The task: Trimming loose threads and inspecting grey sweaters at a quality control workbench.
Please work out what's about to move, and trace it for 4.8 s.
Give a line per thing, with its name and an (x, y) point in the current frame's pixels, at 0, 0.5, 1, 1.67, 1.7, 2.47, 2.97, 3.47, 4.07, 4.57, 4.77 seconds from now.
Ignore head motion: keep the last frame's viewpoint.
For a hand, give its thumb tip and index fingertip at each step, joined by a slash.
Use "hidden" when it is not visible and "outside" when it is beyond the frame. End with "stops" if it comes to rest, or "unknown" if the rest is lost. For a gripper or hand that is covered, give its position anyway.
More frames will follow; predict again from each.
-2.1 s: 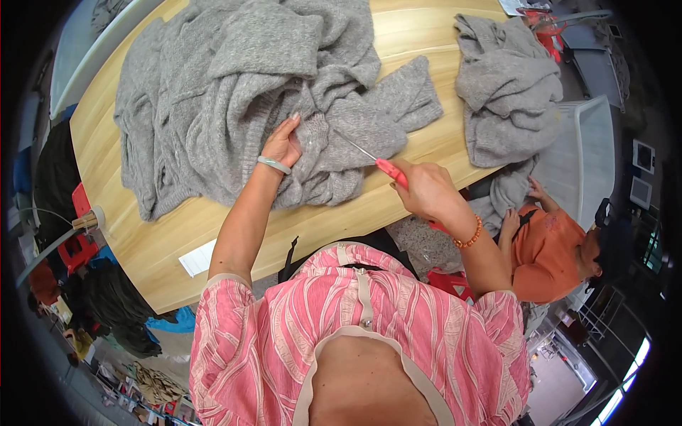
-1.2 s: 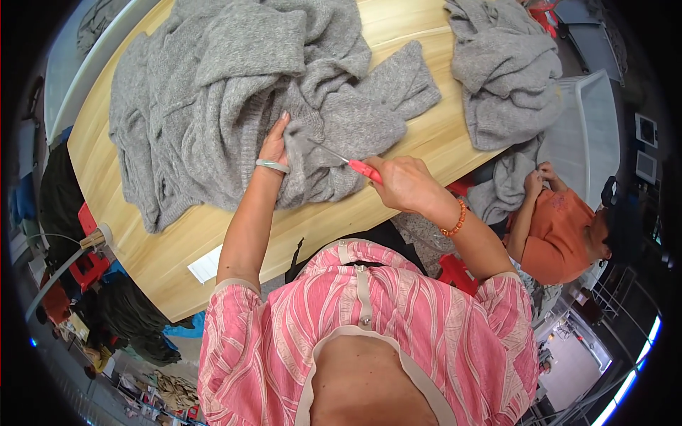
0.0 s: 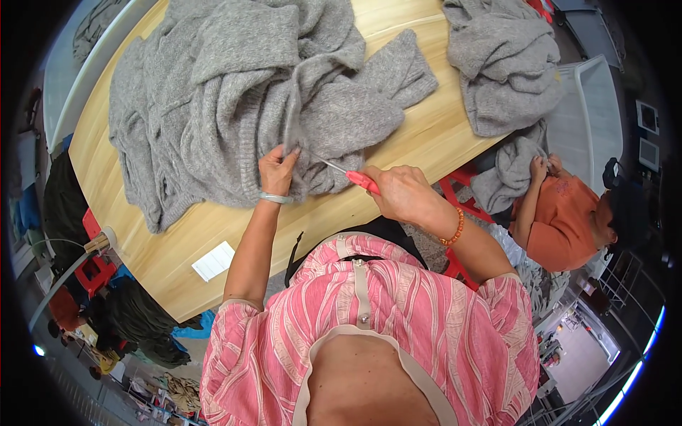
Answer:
red air blow gun with metal nozzle: (361, 180) (359, 174) (375, 167) (368, 210) (368, 214) (358, 187) hidden hidden (459, 75) (453, 59) (440, 68)
grey knit sweater: (293, 94) (293, 92) (291, 92) (290, 94) (292, 94) (290, 95) (346, 100) (528, 48) (494, 44) stops
grey knit sweater: hidden hidden hidden hidden hidden hidden outside outside outside (321, 20) (317, 23)
left hand: (297, 150)/(298, 148) (297, 150)/(299, 148) (312, 185)/(286, 166) (280, 163)/(279, 157) (282, 162)/(281, 157) (235, 158)/(220, 146) (408, 259)/(420, 257) (457, 119)/(477, 92) (381, 75)/(390, 68) (228, 156)/(233, 150) (270, 139)/(272, 128)
right hand: (376, 186)/(371, 173) (370, 184)/(372, 177) (381, 175)/(375, 160) (383, 215)/(375, 205) (383, 217)/(375, 207) (375, 187)/(366, 177) (367, 117)/(339, 114) (592, 76)/(598, 67) (456, 82)/(455, 61) (443, 68)/(447, 54) (437, 79)/(437, 59)

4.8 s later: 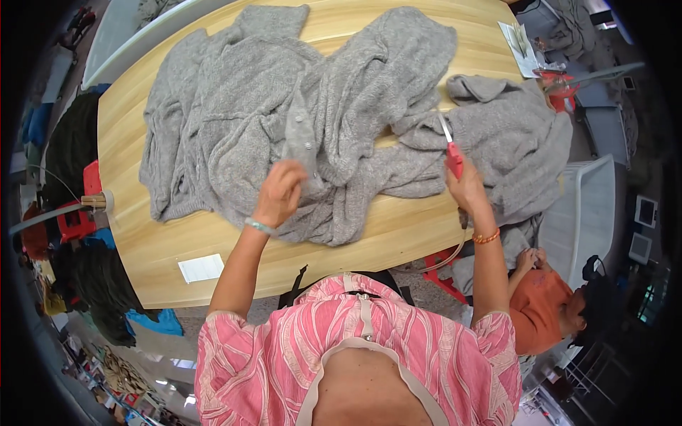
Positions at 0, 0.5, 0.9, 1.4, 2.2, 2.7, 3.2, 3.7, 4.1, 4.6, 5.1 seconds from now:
red air blow gun with metal nozzle: (454, 160) (370, 195) (373, 183) (371, 216) (428, 208) (398, 197) (416, 195) (423, 178) (417, 165) (414, 193) (421, 212)
grey knit sweater: (362, 96) (362, 96) (362, 96) (362, 96) (389, 80) (383, 86) (390, 80) (384, 74) (387, 77) (374, 92) (376, 127)
left hand: (293, 181)/(299, 173) (323, 160)/(319, 130) (329, 182)/(324, 145) (325, 199)/(326, 163) (364, 144)/(378, 130) (339, 134)/(337, 130) (339, 147)/(335, 122) (379, 110)/(375, 102) (373, 111)/(374, 110) (351, 155)/(345, 141) (387, 219)/(388, 212)
right hand: (448, 169)/(454, 151) (378, 204)/(376, 186) (381, 197)/(381, 185) (382, 225)/(379, 214) (426, 214)/(429, 197) (401, 209)/(402, 198) (417, 204)/(417, 187) (426, 187)/(427, 174) (422, 179)/(423, 169) (417, 203)/(415, 190) (411, 221)/(413, 197)

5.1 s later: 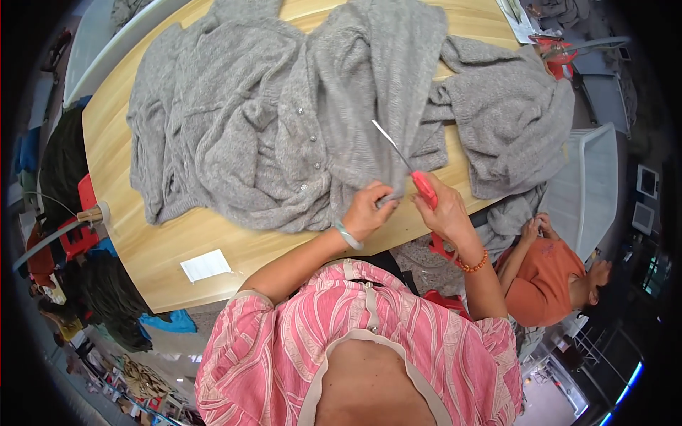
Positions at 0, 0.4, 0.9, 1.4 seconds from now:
red air blow gun with metal nozzle: (423, 187) (419, 181) (549, 181) (527, 183)
grey knit sweater: (368, 101) (360, 100) (402, 100) (408, 92)
left hand: (388, 197)/(388, 190) (361, 195)/(363, 181) (307, 155)/(294, 130) (245, 108)/(233, 103)
right hand: (414, 198)/(414, 172) (412, 186)/(414, 169) (528, 172)/(539, 161) (507, 182)/(511, 167)

